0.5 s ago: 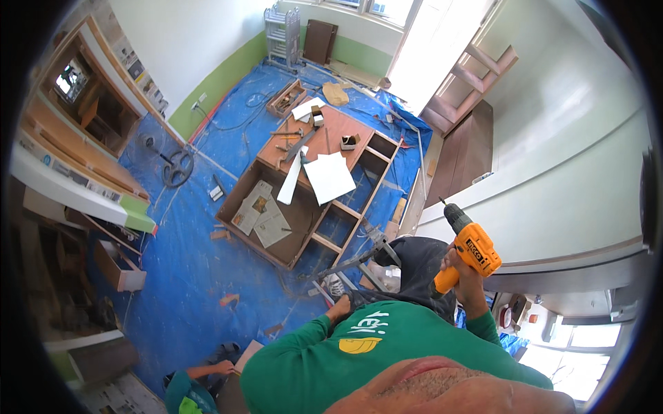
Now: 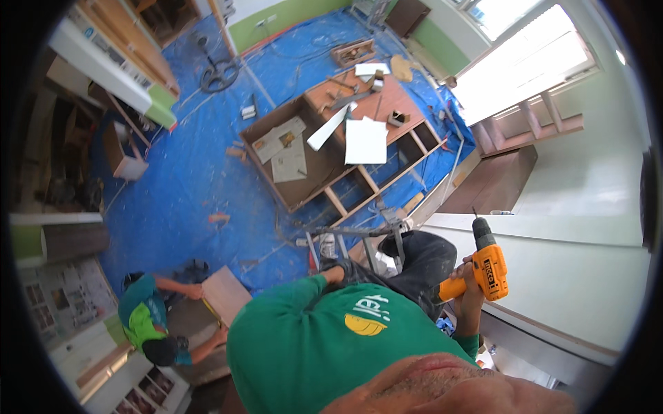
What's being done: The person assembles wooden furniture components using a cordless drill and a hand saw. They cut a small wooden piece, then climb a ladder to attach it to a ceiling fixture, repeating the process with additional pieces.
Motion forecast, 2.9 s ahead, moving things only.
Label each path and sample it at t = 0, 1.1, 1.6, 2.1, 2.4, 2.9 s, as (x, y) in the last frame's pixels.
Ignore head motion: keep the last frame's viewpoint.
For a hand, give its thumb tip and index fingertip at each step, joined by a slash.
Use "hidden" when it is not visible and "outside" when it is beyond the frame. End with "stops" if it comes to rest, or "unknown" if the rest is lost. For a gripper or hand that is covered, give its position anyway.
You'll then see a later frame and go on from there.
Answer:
left hand: (353, 272)/(356, 272) (345, 258)/(346, 258) (349, 232)/(349, 231) (359, 210)/(357, 208) (355, 209)/(354, 207) (349, 208)/(347, 205)

